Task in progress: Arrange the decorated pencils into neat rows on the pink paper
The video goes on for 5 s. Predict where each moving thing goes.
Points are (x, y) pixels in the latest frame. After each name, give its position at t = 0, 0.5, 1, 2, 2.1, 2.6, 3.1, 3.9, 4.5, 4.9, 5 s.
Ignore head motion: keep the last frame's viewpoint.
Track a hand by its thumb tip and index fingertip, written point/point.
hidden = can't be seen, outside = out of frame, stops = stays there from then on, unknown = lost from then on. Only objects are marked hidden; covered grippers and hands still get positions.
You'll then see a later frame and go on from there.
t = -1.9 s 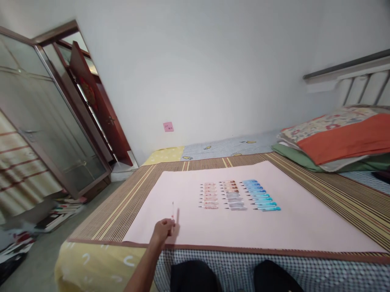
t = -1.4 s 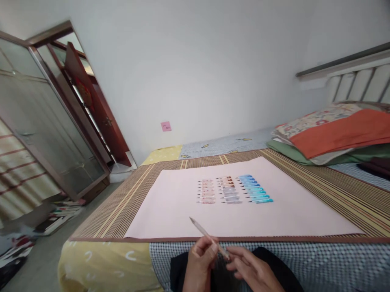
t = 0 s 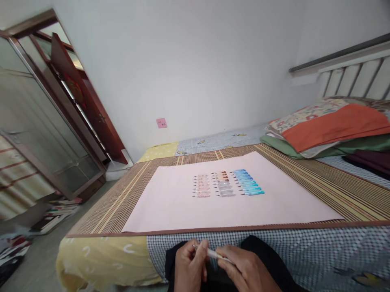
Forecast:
white pen with red floral pattern: (214, 255) (216, 254) (216, 255) (203, 193) (203, 191) (203, 192) (203, 192) (205, 191) (210, 192) (218, 189) (219, 189)
left hand: (206, 241)/(206, 259) (204, 242)/(206, 250) (202, 243)/(206, 246) (199, 184)/(197, 195) (198, 183)/(198, 192) (196, 184)/(194, 193) (190, 183)/(189, 191) (193, 184)/(195, 187) (190, 185)/(190, 186) (200, 196)/(198, 197) (201, 199)/(200, 199)
right hand: (219, 257)/(216, 272) (214, 256)/(215, 269) (214, 260)/(213, 267) (204, 193)/(204, 194) (203, 191)/(203, 192) (205, 191)/(206, 194) (208, 192)/(209, 194) (209, 192)/(206, 193) (213, 192)/(211, 194) (217, 186)/(216, 187) (217, 186)/(216, 187)

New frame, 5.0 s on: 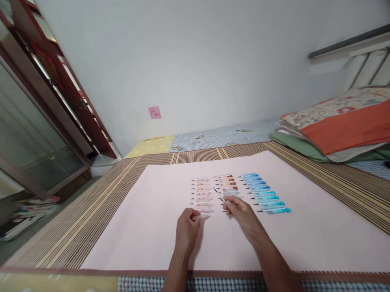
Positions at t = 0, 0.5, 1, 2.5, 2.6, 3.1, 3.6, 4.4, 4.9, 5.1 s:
white pen with red floral pattern: (225, 202) (224, 202) (209, 217) (217, 234) stops
right hand: (225, 200)/(222, 200) (226, 201)/(223, 200) (209, 217)/(206, 217) (219, 213)/(217, 218) (220, 214)/(218, 219) (215, 212)/(217, 213) (218, 211)/(217, 212) (221, 212)/(219, 215) (215, 208)/(209, 208) (212, 210)/(207, 209)

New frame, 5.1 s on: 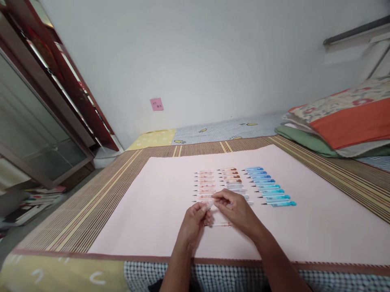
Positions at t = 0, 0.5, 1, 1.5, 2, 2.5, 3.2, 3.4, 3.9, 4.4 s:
white pen with red floral pattern: (222, 225) (222, 225) (222, 225) (222, 225) (222, 225) (220, 224) (218, 221) (217, 218) (232, 212) (233, 210)
thin white pen refill: hidden hidden hidden hidden hidden hidden (208, 219) (205, 216) (207, 213) (208, 209)
left hand: (210, 206)/(209, 211) (203, 212)/(202, 210) (197, 213)/(199, 211) (197, 213)/(202, 214) (197, 213)/(201, 213) (205, 227)/(208, 223) (205, 216)/(203, 214) (198, 211)/(196, 213) (197, 214)/(199, 215) (201, 213)/(207, 215)
right hand: (216, 202)/(212, 200) (214, 208)/(213, 210) (218, 207)/(216, 209) (217, 207)/(215, 209) (216, 206)/(215, 209) (233, 221)/(228, 222) (226, 221)/(222, 222) (227, 219)/(223, 221) (228, 211)/(227, 211) (229, 211)/(227, 211)

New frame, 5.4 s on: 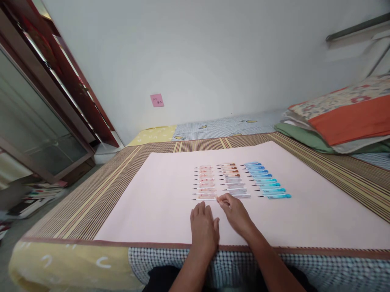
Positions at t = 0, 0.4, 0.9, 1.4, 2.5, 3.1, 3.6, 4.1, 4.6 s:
left hand: (213, 218)/(211, 209) (213, 219)/(211, 209) (211, 218)/(210, 209) (196, 212)/(197, 200) (184, 206)/(186, 197) (186, 203)/(192, 198) (192, 205)/(197, 202) (223, 224)/(233, 221) (196, 206)/(201, 203)

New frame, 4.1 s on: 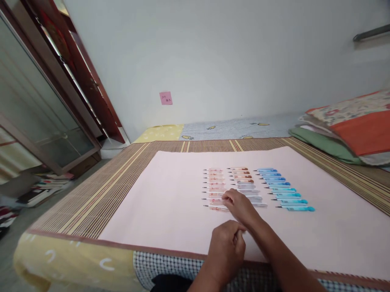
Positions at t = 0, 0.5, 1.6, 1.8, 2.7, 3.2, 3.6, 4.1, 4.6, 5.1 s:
left hand: (238, 234)/(249, 232) (207, 210)/(212, 208) (205, 207)/(209, 199) (204, 205)/(209, 198) (205, 207)/(211, 204) (204, 206)/(205, 198) (199, 205)/(204, 204) (200, 209)/(206, 208) (200, 208)/(206, 209) (206, 214)/(212, 209)
right hand: (226, 200)/(224, 203) (225, 200)/(223, 202) (232, 202)/(228, 202) (232, 201)/(229, 202) (229, 202)/(228, 203) (228, 203)/(226, 204) (235, 207)/(230, 208) (235, 208)/(230, 209) (234, 207)/(231, 209) (229, 212)/(228, 211)

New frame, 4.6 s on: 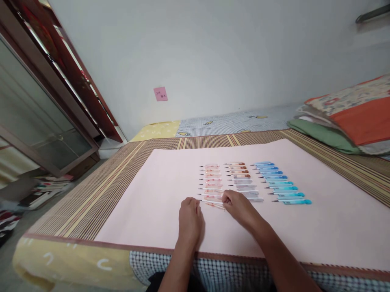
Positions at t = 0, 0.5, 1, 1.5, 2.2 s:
left hand: (196, 206)/(202, 206) (202, 212)/(208, 207) (203, 212)/(210, 209) stops

